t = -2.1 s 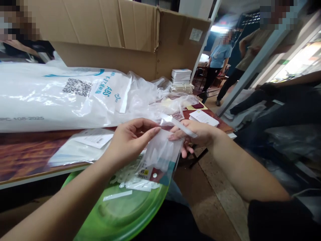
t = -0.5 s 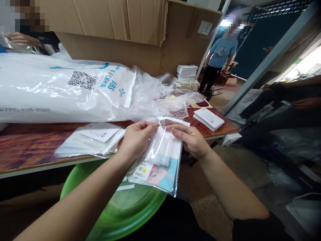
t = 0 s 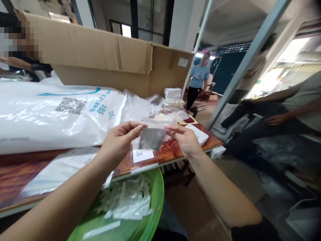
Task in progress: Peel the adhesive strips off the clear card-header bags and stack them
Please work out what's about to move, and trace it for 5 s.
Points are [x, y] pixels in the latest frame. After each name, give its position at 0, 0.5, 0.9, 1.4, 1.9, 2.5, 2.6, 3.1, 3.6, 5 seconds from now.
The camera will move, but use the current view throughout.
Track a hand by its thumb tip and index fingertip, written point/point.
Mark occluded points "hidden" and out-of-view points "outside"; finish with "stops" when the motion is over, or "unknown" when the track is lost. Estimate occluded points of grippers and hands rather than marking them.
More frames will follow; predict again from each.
clear bag with printed card: [152, 138] [158, 137] [155, 140] [151, 160] [152, 157] [156, 149] [150, 152] [143, 155] [143, 157] [131, 152]
white adhesive backing strip: [161, 144] [162, 147] [162, 148] [158, 176] [153, 164] [155, 165] [153, 168] [148, 171] [147, 169] hidden
left hand: [148, 126]/[146, 128] [148, 125]/[142, 130] [149, 144]/[144, 149] [149, 174]/[143, 178] unknown
right hand: [166, 131]/[165, 128] [169, 130]/[166, 128] [169, 143]/[164, 143] [165, 166]/[164, 164] [164, 165]/[167, 170] [167, 166]/[173, 172] [163, 168]/[169, 173] [157, 171]/[162, 173] [157, 168]/[161, 168] [132, 182]/[135, 185]

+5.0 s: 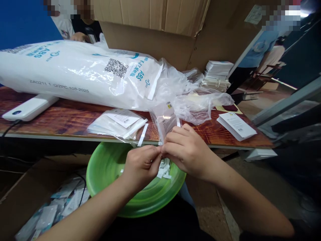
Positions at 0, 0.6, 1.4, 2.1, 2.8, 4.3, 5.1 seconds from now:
clear bag with printed card: [166, 122] [165, 123] [131, 106] [144, 110] [148, 111] [166, 140] [160, 204]
left hand: [162, 153]/[162, 162] [161, 146]/[163, 147] [136, 129]/[137, 128] [144, 134]/[145, 134] [152, 137]/[151, 136] [153, 137]/[162, 129] [166, 178]/[166, 163]
right hand: [164, 149]/[166, 153] [179, 156]/[175, 160] [165, 173]/[161, 169] [174, 128]/[178, 116] [171, 120]/[177, 122] [164, 148]/[167, 134] [196, 206]/[196, 213]

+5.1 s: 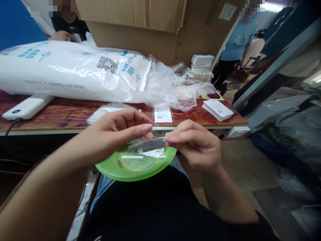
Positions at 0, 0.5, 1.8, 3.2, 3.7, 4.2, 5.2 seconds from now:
clear bag with printed card: [149, 143] [132, 183] [102, 156] [59, 207] hidden hidden hidden
clear bag with printed card: [163, 115] [163, 115] [163, 115] [163, 115] [163, 115] [160, 116] [173, 112]
clear bag with printed card: [111, 109] [111, 109] [111, 109] [111, 109] [111, 109] [111, 109] [139, 115]
left hand: [152, 127]/[153, 126] [131, 172]/[135, 175] [100, 173]/[97, 167] [57, 200]/[57, 202] unknown
right hand: [172, 143]/[169, 140] [152, 209]/[146, 212] [120, 146]/[125, 138] [151, 171]/[139, 169] [146, 179]/[139, 166] [163, 131]/[157, 118] [149, 119]/[145, 120]

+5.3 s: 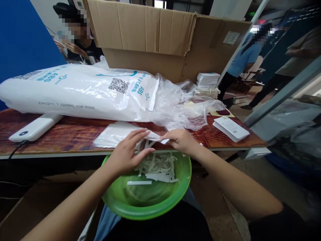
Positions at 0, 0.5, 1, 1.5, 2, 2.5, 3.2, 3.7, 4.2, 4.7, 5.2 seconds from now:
clear bag with printed card: [154, 137] [157, 128] [185, 137] [185, 135] [185, 135] [185, 135] [185, 135] [185, 135] [185, 135] hidden hidden
clear self-seal bag: hidden [139, 145] [144, 142] [160, 140] [161, 141] [162, 138] [160, 137] [157, 134] [150, 144] [159, 139] [159, 141]
printed header card: hidden hidden hidden hidden hidden [245, 118] [175, 147] [166, 145] [165, 147] [162, 140] [162, 141]
left hand: [151, 150]/[150, 135] [143, 130]/[141, 130] [145, 144]/[143, 139] [157, 145]/[159, 145] [157, 146]/[158, 147] [160, 144]/[157, 146] [162, 139]/[158, 143] [160, 140]/[157, 144] [160, 141]/[158, 141] [161, 140]/[159, 139] [161, 139]/[160, 137]
right hand: [167, 140]/[161, 141] [171, 130]/[170, 128] [196, 143]/[189, 141] [226, 135]/[231, 124] [233, 139]/[234, 129] [254, 122]/[250, 122] [194, 151]/[185, 145] [175, 151]/[176, 150] [172, 154]/[172, 157] [173, 142]/[169, 144] [171, 143]/[169, 143]

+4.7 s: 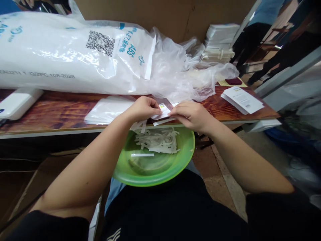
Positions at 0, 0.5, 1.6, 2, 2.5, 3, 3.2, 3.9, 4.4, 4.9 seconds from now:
clear self-seal bag: [158, 110] [157, 113] [202, 105] [211, 102] stops
printed header card: [162, 110] [161, 113] [203, 103] [210, 100] stops
clear self-seal bag: hidden hidden [139, 113] [137, 113] [140, 113] [157, 110] [157, 110] [157, 111] [160, 111] [160, 111]
printed header card: hidden hidden hidden hidden hidden [237, 89] [174, 121] [165, 111] [162, 109] [159, 108]
left hand: [161, 114]/[159, 113] [161, 113]/[159, 111] [142, 115]/[138, 111] [136, 115]/[132, 113] [138, 112]/[137, 110] [160, 114]/[156, 115] [159, 114]/[158, 114] [162, 112]/[162, 113] [162, 115]/[162, 115] [162, 120]/[162, 120]
right hand: [176, 115]/[171, 117] [173, 115]/[170, 116] [204, 113]/[197, 112] [239, 111]/[245, 94] [248, 105]/[243, 106] [260, 102]/[254, 92] [202, 127]/[191, 123] [170, 120]/[167, 123] [172, 111]/[175, 109] [178, 108]/[180, 101]

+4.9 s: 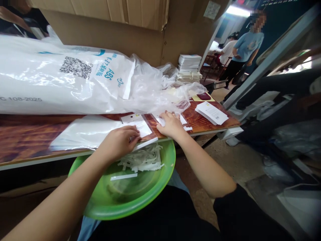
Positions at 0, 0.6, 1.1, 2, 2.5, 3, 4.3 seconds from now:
stack of printed cards: [212, 112] [211, 113] [211, 112] [155, 122] [149, 124] [144, 122] [144, 122]
clear self-seal bag: [140, 129] [140, 128] [140, 128] [127, 128] [120, 129] [119, 125] [119, 125]
printed header card: [139, 126] [139, 126] [140, 126] [129, 126] [122, 126] [122, 123] [122, 123]
left hand: [141, 138]/[141, 137] [142, 137]/[142, 137] [141, 137]/[140, 137] [132, 136]/[135, 136] [128, 135]/[129, 136] [109, 134]/[102, 135] [93, 142]/[96, 136]
right hand: [158, 124]/[160, 117] [214, 111]/[217, 111] [209, 116]/[208, 113] [155, 119]/[156, 117] [155, 129]/[160, 113] [162, 137]/[157, 122] [132, 141]/[122, 141]

